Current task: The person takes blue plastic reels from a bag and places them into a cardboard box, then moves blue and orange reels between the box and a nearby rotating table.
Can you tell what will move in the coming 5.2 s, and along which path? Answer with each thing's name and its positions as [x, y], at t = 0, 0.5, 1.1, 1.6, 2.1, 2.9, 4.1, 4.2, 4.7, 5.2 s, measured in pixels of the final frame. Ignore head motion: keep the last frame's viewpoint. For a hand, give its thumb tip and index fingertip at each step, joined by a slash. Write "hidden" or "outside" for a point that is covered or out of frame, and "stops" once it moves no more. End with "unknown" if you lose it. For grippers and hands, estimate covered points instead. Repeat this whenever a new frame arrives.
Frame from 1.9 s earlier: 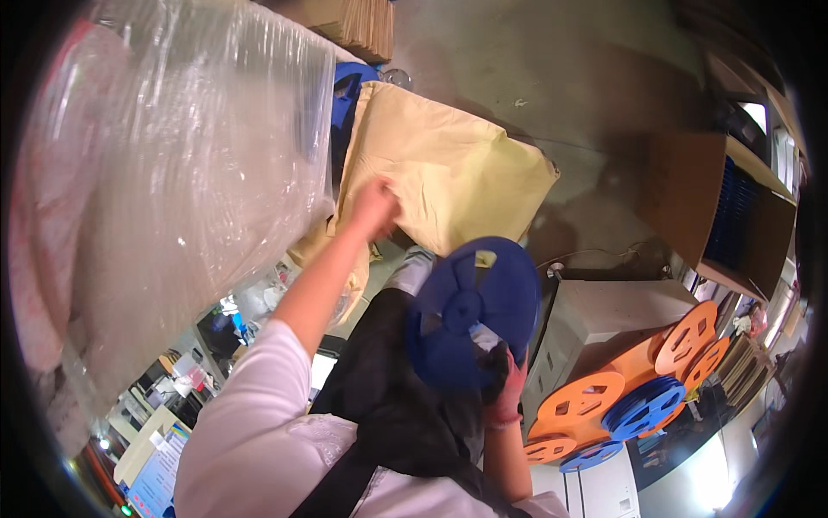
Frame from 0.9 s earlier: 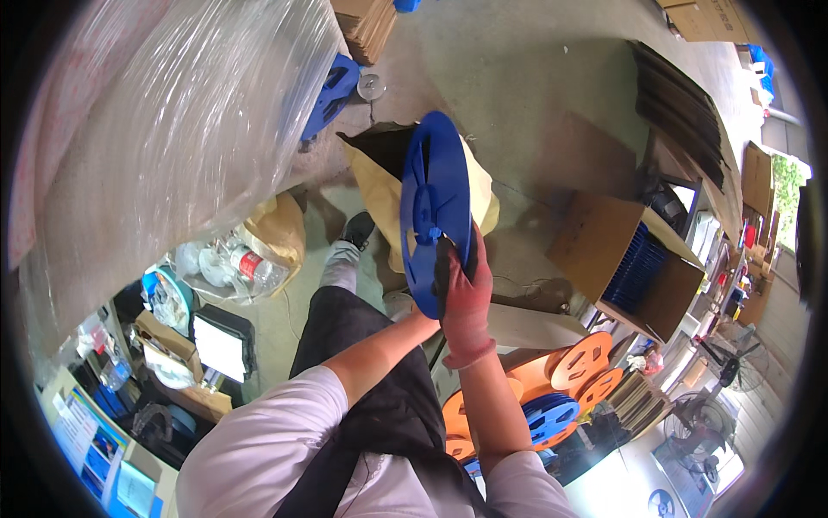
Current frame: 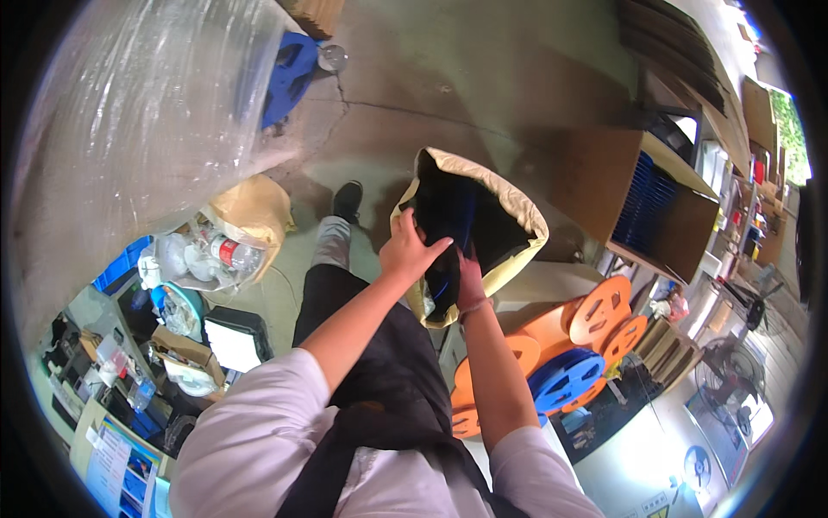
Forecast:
blue plastic reel: [450, 240] [478, 217] hidden hidden hidden hidden hidden hidden hidden hidden
yellow woven sack: [472, 231] [476, 221] [314, 88] [293, 74] [293, 74] [293, 74] hidden hidden hidden hidden
brown rag: hidden [381, 243] [214, 119] [402, 146] [600, 215] [626, 165] [622, 156] [619, 152] [607, 138] [592, 176]
stack of blue reels: hidden hidden hidden hidden hidden [678, 202] [709, 231] [719, 247] [648, 326] [616, 328]
left hand: [439, 239]/[405, 211] [382, 205]/[377, 199] [203, 95]/[210, 95] [211, 118]/[186, 98] [608, 200]/[611, 203] [623, 159]/[618, 159] [621, 149]/[616, 150] [621, 148]/[615, 148] [611, 147]/[604, 147] [596, 182]/[589, 179]
right hand: [457, 242]/[456, 234] [469, 220]/[481, 211] [360, 224]/[377, 184] [518, 310]/[517, 302] [598, 261]/[592, 255] [660, 199]/[653, 210] [677, 219]/[670, 226] [683, 239]/[675, 243] [598, 351]/[588, 337] [547, 327]/[545, 320]

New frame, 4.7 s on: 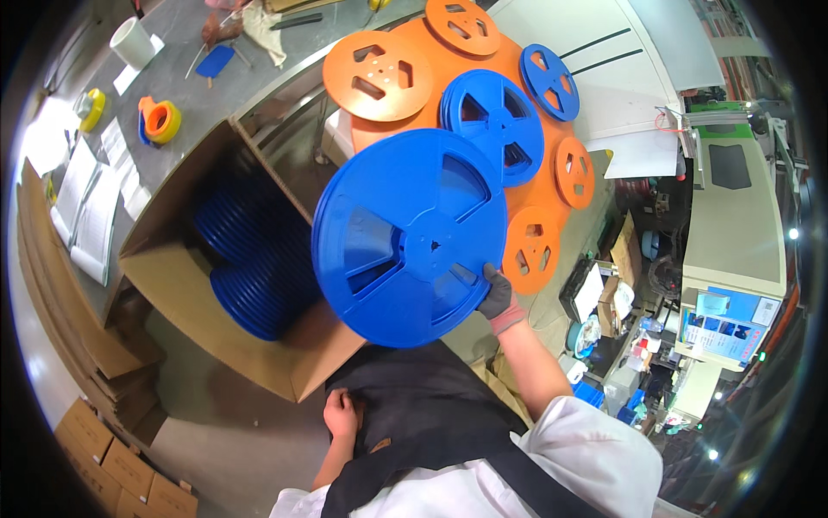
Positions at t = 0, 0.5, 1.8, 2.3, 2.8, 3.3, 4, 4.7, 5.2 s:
brown rag: [358, 412] [393, 406] [403, 404] [413, 405] [411, 398] [394, 373] [371, 320] [346, 257] [351, 259]
stack of blue reels: [411, 240] [406, 222] [380, 162] stops
stack of blue reels: hidden hidden [217, 219] [232, 221] [228, 212] [276, 232] [448, 226] [457, 233] [444, 232]
left hand: [344, 396]/[345, 392] [385, 387]/[384, 384] [349, 395]/[350, 392] [351, 397]/[351, 393] [351, 396]/[351, 392] [342, 371]/[349, 364] [331, 227]/[347, 232] [329, 251]/[328, 251] [334, 262]/[341, 261]
right hand: [486, 263]/[467, 250] [473, 257]/[463, 252] [220, 243]/[220, 215] [218, 232]/[221, 214] [227, 219]/[238, 202] [390, 212]/[373, 199] [514, 232]/[505, 221] [544, 210]/[515, 203] [542, 210]/[514, 206]

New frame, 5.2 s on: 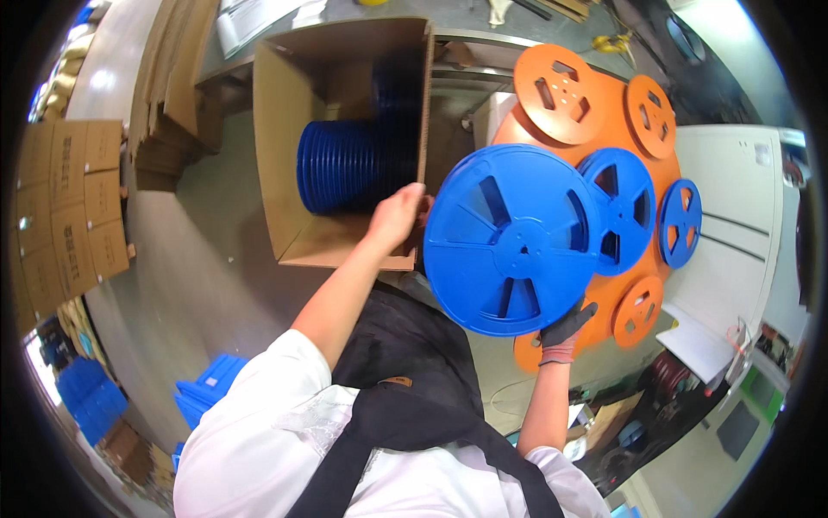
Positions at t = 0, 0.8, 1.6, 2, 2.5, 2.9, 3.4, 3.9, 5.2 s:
brown rag: [424, 211] [596, 283] stops
stack of blue reels: [613, 210] [613, 210] [611, 205] [613, 203] [640, 129] [568, 89] [575, 89] stops
blue plastic reel: hidden hidden hidden hidden hidden hidden hidden [509, 238] [395, 253]
left hand: [415, 186]/[419, 194] [464, 378]/[490, 355] [358, 348]/[361, 333] [368, 337]/[371, 321] [375, 311]/[381, 300] [342, 314]/[346, 306] [357, 295]/[363, 286] [370, 302]/[376, 290] [213, 205]/[253, 186]
right hand: [596, 306]/[578, 285] [591, 339]/[601, 333] [568, 254]/[581, 239] [574, 254]/[581, 242] [600, 193]/[606, 184] [557, 158]/[559, 145] [596, 210]/[618, 183] [482, 333]/[487, 312] [483, 378]/[511, 340]

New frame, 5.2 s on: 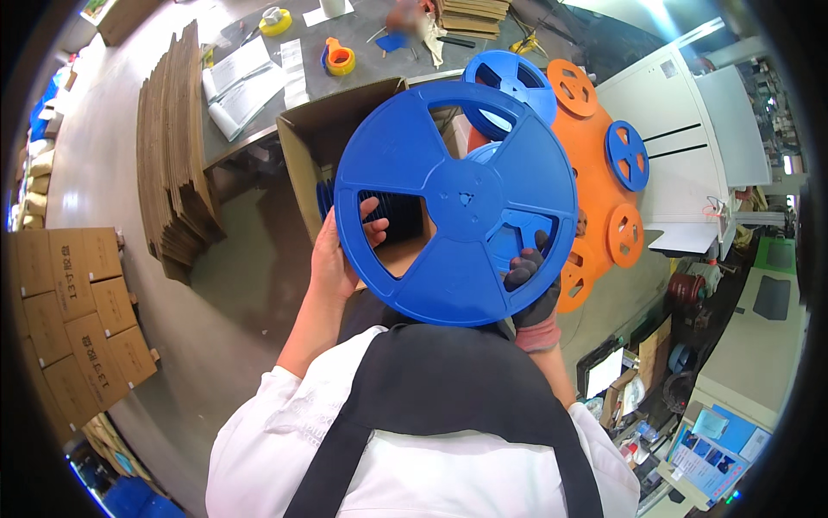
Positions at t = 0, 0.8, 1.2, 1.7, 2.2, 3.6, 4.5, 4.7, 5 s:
blue plastic reel: [459, 201] [459, 205] [448, 206] [435, 202] [427, 200] [434, 251] [486, 222] [447, 190] [428, 185]
left hand: [332, 209]/[354, 194] [348, 206]/[369, 201] [341, 205]/[361, 197] [330, 214]/[347, 204] [308, 204]/[327, 195] [490, 319]/[506, 284] [369, 201]/[365, 165] [345, 176]/[350, 158] [316, 184]/[329, 167]
right hand: [532, 264]/[535, 238] [539, 247]/[532, 222] [541, 228]/[523, 215] [538, 228]/[508, 213] [549, 250]/[510, 223] [500, 284]/[497, 262] [509, 285]/[499, 268] [518, 268]/[502, 253] [509, 255]/[493, 237]

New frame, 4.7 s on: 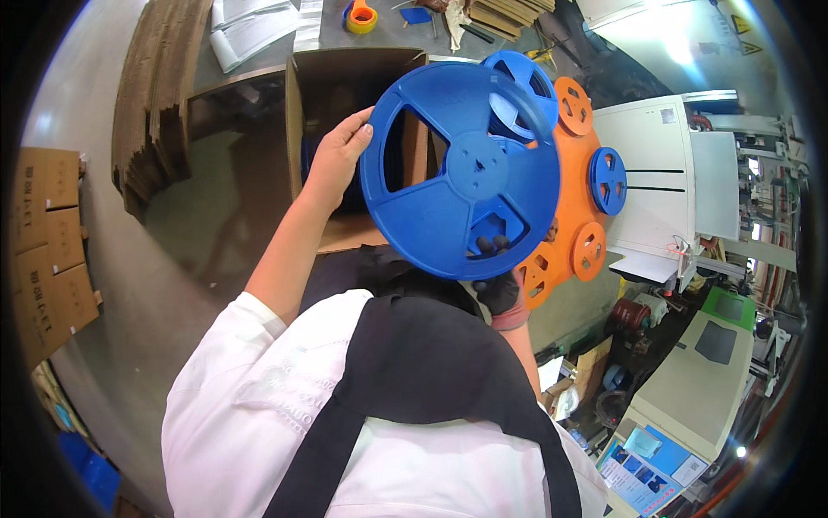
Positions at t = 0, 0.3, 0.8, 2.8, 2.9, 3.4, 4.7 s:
blue plastic reel: [466, 168] [451, 159] [426, 151] [396, 161] [397, 160] [387, 189] [415, 139]
left hand: [371, 128]/[376, 112] [334, 129]/[348, 116] [318, 159]/[331, 146] [450, 263]/[471, 246] [468, 252]/[488, 235] [440, 93]/[422, 88] [382, 198]/[347, 164]
right hand: [511, 258]/[497, 241] [512, 243]/[497, 223] [503, 216]/[481, 199] [497, 217]/[477, 207] [472, 231]/[469, 217] [469, 237]/[463, 236] [472, 189]/[461, 169]

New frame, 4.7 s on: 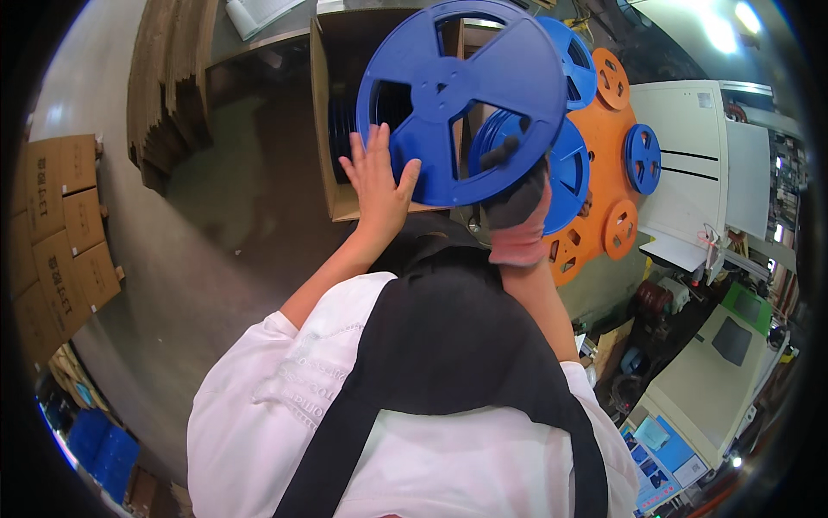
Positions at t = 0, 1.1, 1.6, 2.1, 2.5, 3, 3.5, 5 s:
blue plastic reel: [455, 101] [388, 85] hidden hidden hidden hidden hidden hidden
blue plastic reel: hidden [540, 183] [536, 174] [536, 181] [532, 189] [527, 170] [532, 165] [490, 184]
left hand: [419, 163]/[380, 126] [390, 87]/[394, 94] [340, 159]/[334, 167] [416, 164]/[415, 162] [462, 126]/[470, 122] [429, 130]/[437, 120] [432, 115]/[442, 108] [573, 90]/[548, 70]
right hand: [518, 158]/[506, 135] [473, 271]/[468, 263] [504, 241]/[517, 221] [512, 259]/[511, 246] [529, 286]/[526, 272] [549, 280]/[553, 266] [541, 282]/[548, 261] [563, 259]/[560, 238]

